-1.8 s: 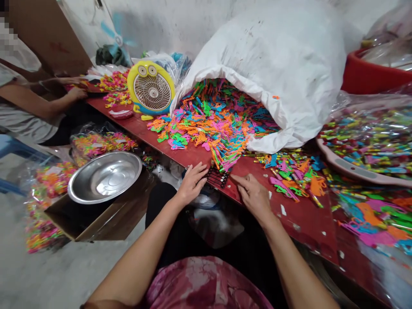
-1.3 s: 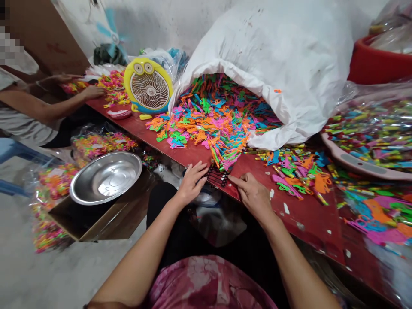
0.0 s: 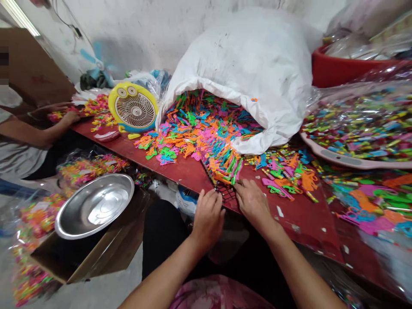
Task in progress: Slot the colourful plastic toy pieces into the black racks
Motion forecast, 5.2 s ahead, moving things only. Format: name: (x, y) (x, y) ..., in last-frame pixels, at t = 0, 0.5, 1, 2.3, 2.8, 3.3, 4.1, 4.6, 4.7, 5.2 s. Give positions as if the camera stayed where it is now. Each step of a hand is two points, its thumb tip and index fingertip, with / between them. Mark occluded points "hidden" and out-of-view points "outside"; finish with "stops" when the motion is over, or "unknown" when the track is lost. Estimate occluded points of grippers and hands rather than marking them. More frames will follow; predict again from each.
black rack with colourful toy pieces: (222, 179) (220, 169) (238, 167) (235, 170) (250, 168) (246, 170) (231, 170) (216, 168) (216, 167) (214, 164)
pink and green plastic toy pieces: hidden hidden (276, 182) (291, 202) (266, 157) (258, 162) hidden hidden hidden hidden
pink and green plastic toy pieces: hidden hidden hidden hidden hidden (280, 165) (265, 175) (251, 174) (250, 173) (247, 171)
left hand: (222, 210)/(225, 196) (235, 203)/(248, 193) (248, 174)/(240, 158) (257, 193)/(276, 186) (265, 162)/(262, 158) (258, 174)/(261, 170) (249, 170)/(244, 173) (247, 169)/(243, 173) (247, 169)/(243, 173) (243, 175)/(247, 174)
right hand: (237, 189)/(232, 187) (263, 183)/(252, 177) (288, 191)/(283, 192) (293, 220)/(289, 221) (279, 181)/(272, 166) (269, 182)/(268, 182) (256, 182)/(255, 189) (245, 185)/(244, 188) (244, 185)/(243, 187) (242, 182)/(241, 184)

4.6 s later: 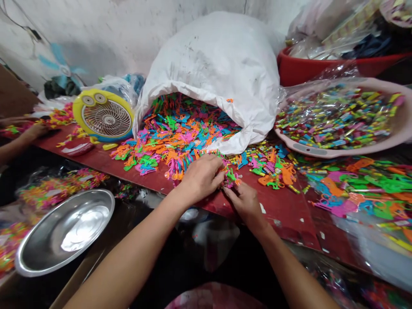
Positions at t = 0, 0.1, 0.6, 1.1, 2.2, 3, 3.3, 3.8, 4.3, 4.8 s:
black rack with colourful toy pieces: (194, 173) (195, 172) (193, 169) (198, 170) (200, 172) (229, 167) (226, 168) (227, 169) (231, 184) (228, 184)
pink and green plastic toy pieces: hidden hidden hidden hidden hidden (232, 163) (231, 166) (231, 169) (238, 181) (234, 181)
orange plastic toy gun: hidden hidden hidden hidden hidden hidden hidden (287, 166) (284, 167) (263, 168)
left hand: (224, 172)/(220, 177) (223, 172)/(220, 176) (220, 178)/(224, 177) (225, 172)/(229, 172) (232, 170)/(228, 172) (242, 171)/(237, 157) (230, 168)/(226, 166) (230, 173)/(229, 170) (229, 194)/(242, 173) (227, 189)/(240, 166)
right hand: (226, 187)/(225, 190) (225, 187)/(224, 189) (223, 184)/(223, 186) (226, 183)/(227, 190) (227, 189)/(224, 190) (294, 176)/(288, 170) (279, 179)/(270, 177) (277, 183)/(269, 184) (272, 178)/(277, 183) (269, 186)/(267, 185)

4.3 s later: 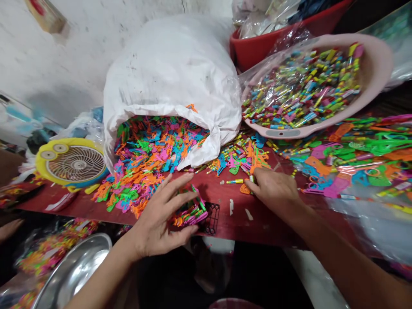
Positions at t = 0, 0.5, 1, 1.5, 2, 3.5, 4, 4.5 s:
black rack with colourful toy pieces: (191, 211) (189, 213) (183, 215) (184, 213) (185, 214) (175, 211) (185, 213) (181, 210)
orange plastic toy gun: (257, 163) (230, 175) (207, 214) (220, 187) (203, 192) hidden hidden (195, 207)
left hand: (193, 223)/(201, 195) (191, 217)/(198, 187) (187, 222)/(196, 190) (181, 221)/(188, 189) (181, 223)/(189, 190) (193, 208)/(197, 192) (188, 204)/(194, 202) (188, 213)/(193, 188)
right hand: (248, 179)/(256, 182) (241, 195)/(241, 192) (223, 201)/(210, 198) (215, 200)/(207, 192) (201, 205)/(196, 199) unknown

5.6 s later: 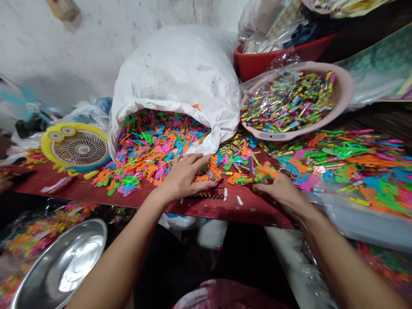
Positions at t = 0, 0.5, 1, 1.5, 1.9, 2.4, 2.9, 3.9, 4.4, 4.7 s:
black rack with colourful toy pieces: (198, 184) (190, 181) (195, 185) (191, 182) (192, 180) (191, 180) (189, 181) stops
blue and pink plastic toy pieces: hidden (248, 152) (238, 169) (227, 178) (242, 168) (234, 174) (225, 179) (220, 185) stops
left hand: (213, 184)/(212, 156) (223, 182)/(210, 153) (213, 180)/(213, 163) (212, 180)/(213, 162) (209, 186)/(201, 155) stops
right hand: (253, 185)/(255, 180) (258, 157)/(256, 158) (231, 182)/(236, 183) (223, 187)/(227, 189) (234, 180)/(238, 185) (227, 184)/(235, 192) (221, 188)/(226, 194) (218, 189)/(224, 196) stops

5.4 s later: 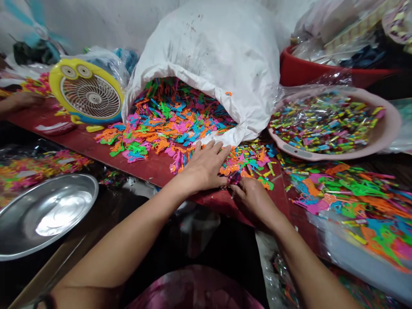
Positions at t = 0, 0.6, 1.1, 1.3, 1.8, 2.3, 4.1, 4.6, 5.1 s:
black rack with colourful toy pieces: (203, 168) (199, 166) (203, 166) (201, 170) (193, 164) (187, 159) hidden hidden (193, 164)
left hand: (228, 178)/(233, 149) (239, 170)/(236, 174) (241, 186)/(245, 179) (217, 211)/(219, 203) (204, 185)/(192, 169) (193, 180)/(187, 174) unknown
right hand: (233, 185)/(237, 192) (228, 183)/(225, 185) (237, 189)/(230, 183) (239, 192)/(233, 189) (201, 208)/(196, 201) (191, 210)/(184, 203) unknown

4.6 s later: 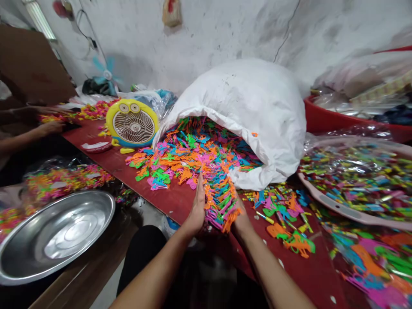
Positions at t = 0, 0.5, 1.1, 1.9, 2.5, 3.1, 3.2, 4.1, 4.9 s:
orange and green plastic toy guns: (295, 240) (295, 240) (295, 240) (295, 240) (295, 240) (295, 240) (295, 240) (283, 241) (281, 267)

